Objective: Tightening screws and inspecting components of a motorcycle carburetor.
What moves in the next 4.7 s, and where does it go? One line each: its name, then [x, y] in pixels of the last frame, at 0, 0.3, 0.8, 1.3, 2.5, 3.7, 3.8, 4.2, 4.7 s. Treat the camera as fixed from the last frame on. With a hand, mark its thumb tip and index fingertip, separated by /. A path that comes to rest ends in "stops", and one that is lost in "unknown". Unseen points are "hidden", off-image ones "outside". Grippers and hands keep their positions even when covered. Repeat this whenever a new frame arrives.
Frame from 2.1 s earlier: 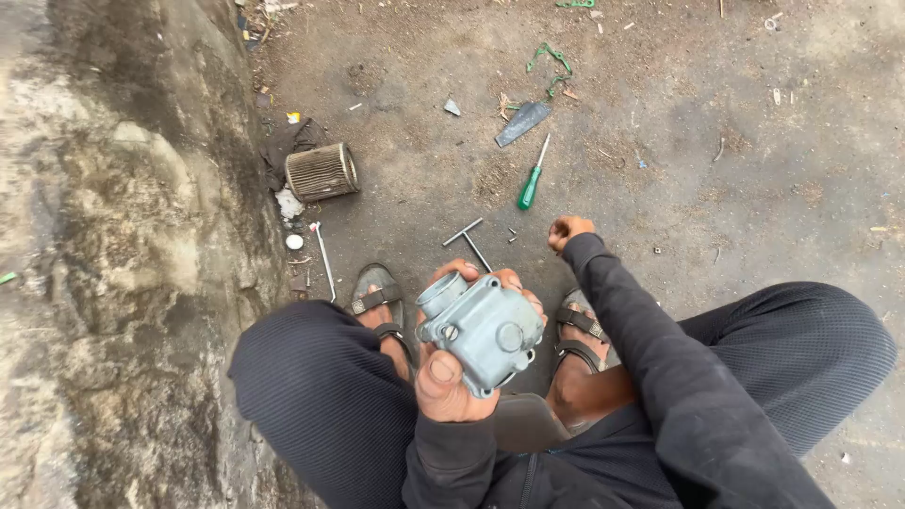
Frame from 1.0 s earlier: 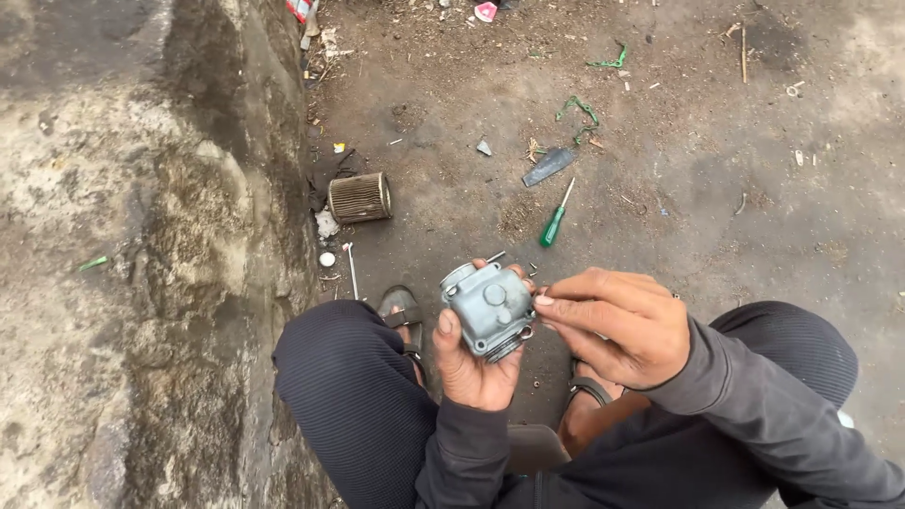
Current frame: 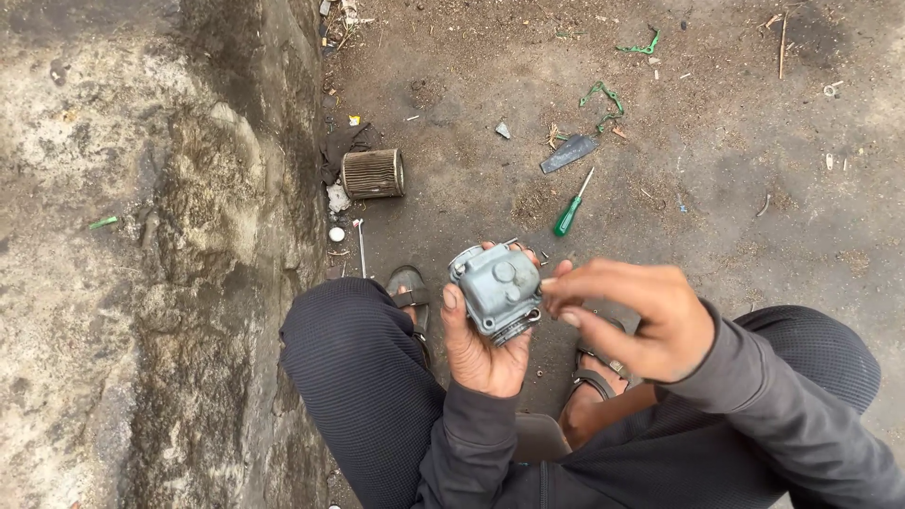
grey metal carburetor: [498, 290] [490, 281] [431, 296] [437, 288] [471, 271] [533, 269] [533, 270] [520, 269] [508, 260]
small metal screw: [540, 288] [534, 282] [470, 304] [476, 295] [511, 277] hidden hidden hidden hidden
small metal screw: [544, 254] [544, 254] [544, 254] [548, 245] hidden [548, 288] [544, 291] [532, 285] [522, 274]
left hand: [444, 293]/[486, 248] [422, 295]/[480, 239] [379, 304]/[438, 250] [390, 294]/[441, 250] [418, 274]/[472, 234] [499, 269]/[530, 231] [505, 271]/[523, 234] [501, 267]/[501, 238] [487, 266]/[488, 236]
right hand: [580, 316]/[554, 289] [582, 169]/[592, 167] [550, 252]/[552, 240] [552, 251]/[553, 242] [585, 263]/[585, 258] [576, 311]/[566, 289] [562, 320]/[559, 299] [554, 293]/[561, 273] [555, 297]/[537, 268]

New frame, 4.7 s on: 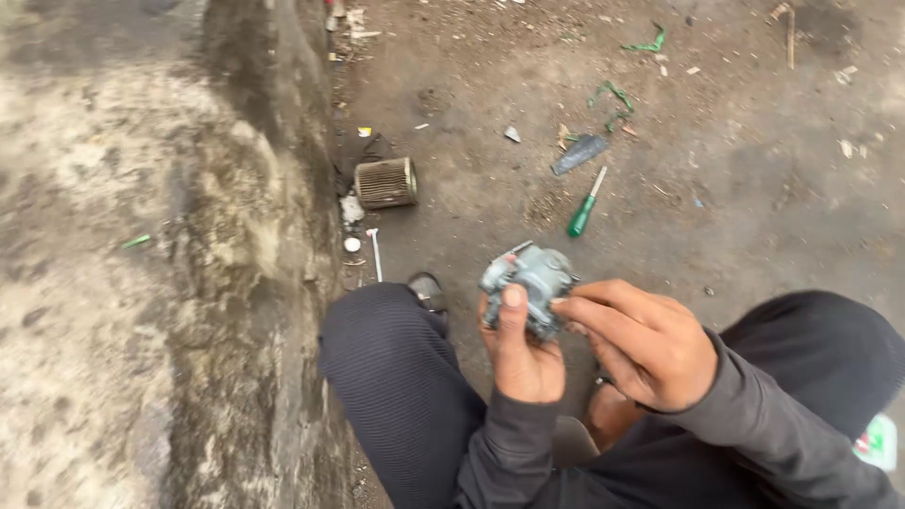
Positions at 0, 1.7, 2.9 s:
grey metal carburetor: [532, 287] [509, 328] [529, 350]
small metal screw: hidden [537, 123] [552, 329]
left hand: [512, 294]/[509, 263] [488, 403]/[531, 340] [487, 364]/[526, 305]
right hand: [585, 325]/[566, 297] [542, 113]/[538, 101] [597, 349]/[566, 293]

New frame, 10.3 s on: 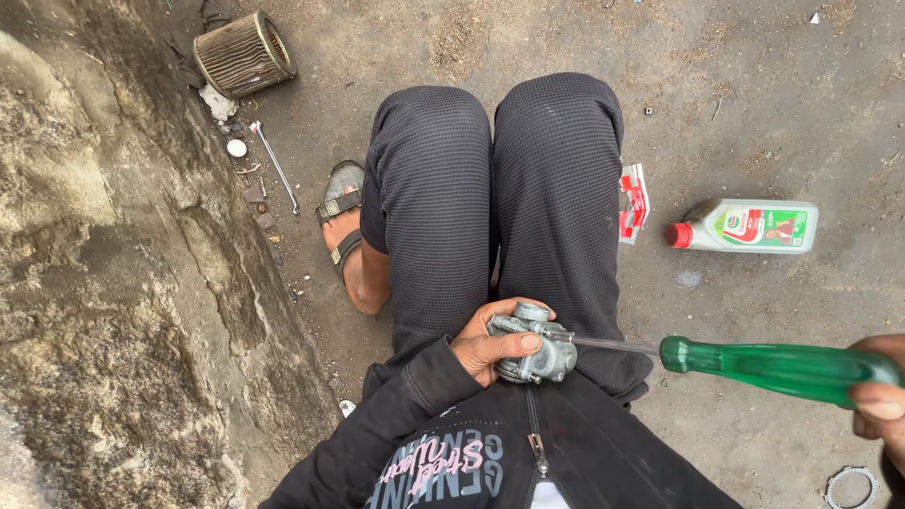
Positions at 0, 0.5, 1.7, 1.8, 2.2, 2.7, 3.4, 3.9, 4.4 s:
grey metal carburetor: [534, 346] [536, 347] [540, 341] [540, 341] [529, 303] [447, 238] [383, 197] [367, 196] [349, 209]
green-handled screwdriver: [742, 362] [739, 367] [720, 368] [714, 371] [689, 359] [633, 278] [606, 203] [586, 208] [567, 196]
left hand: [531, 342]/[550, 318] [535, 342]/[553, 317] [543, 337]/[558, 310] [543, 340]/[557, 312] [549, 325]/[547, 277] [492, 288]/[482, 184] [409, 206]/[397, 137] [397, 207]/[382, 132] [379, 220]/[366, 143]
right hand: [849, 390]/[849, 369] [842, 394]/[836, 361] [775, 417]/[763, 376] [773, 412]/[757, 368] [713, 388]/[730, 355] [640, 323]/[650, 279] [626, 241]/[622, 198] [618, 238]/[607, 222] [599, 227]/[589, 164]

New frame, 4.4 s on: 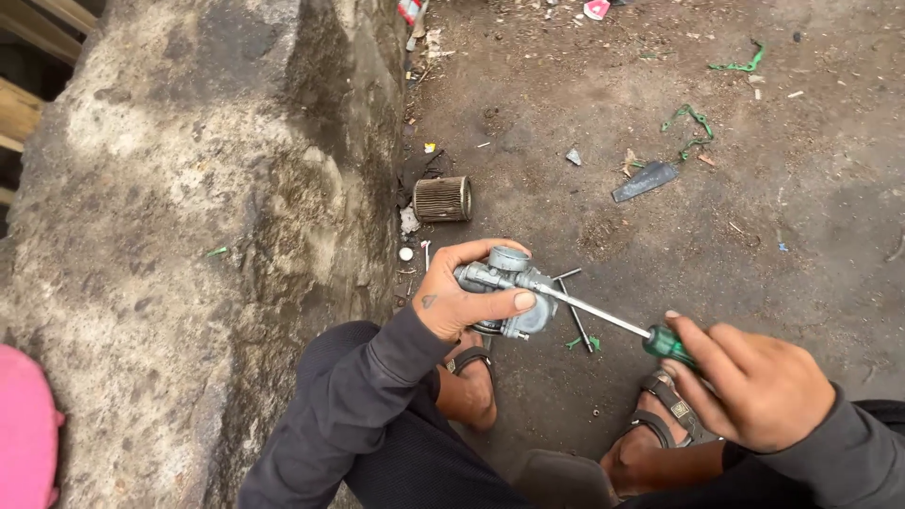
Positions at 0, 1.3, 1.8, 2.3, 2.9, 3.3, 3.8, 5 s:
grey metal carburetor: [509, 291] [482, 266] [505, 274] [552, 293] [567, 290] [576, 292] [578, 293] [584, 291]
green-handled screwdriver: [656, 339] [696, 309] [888, 263] [832, 226] [811, 214] [809, 186] [828, 196] [760, 131]
left hand: [526, 301]/[530, 260] [483, 257]/[492, 228] [451, 265]/[495, 227] [502, 282]/[552, 247] [517, 279]/[558, 247] [531, 275]/[568, 249] [530, 278]/[571, 249] [537, 275]/[574, 249]
right hand: [679, 372]/[677, 320] [728, 350]/[707, 314] outside outside [791, 246]/[899, 90] [723, 242]/[753, 193] [706, 289]/[675, 250] [668, 268]/[657, 242]

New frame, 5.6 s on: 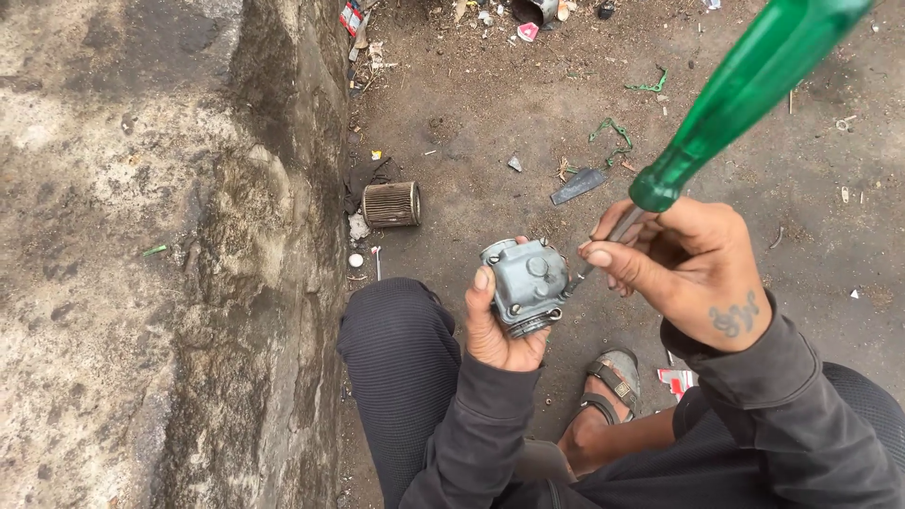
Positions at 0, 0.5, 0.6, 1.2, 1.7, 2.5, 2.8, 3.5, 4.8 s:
green-handled screwdriver: [700, 137] [732, 163] [736, 181] [684, 153] [736, 134] [716, 143] [728, 164] [742, 170] [727, 137]
right hand: [600, 260]/[598, 235] [616, 273]/[585, 247] [610, 275]/[586, 265] [584, 277]/[579, 261] [632, 254]/[619, 228] [611, 261]/[601, 248] [597, 266]/[595, 258] [607, 271]/[587, 259] [622, 246]/[612, 236]

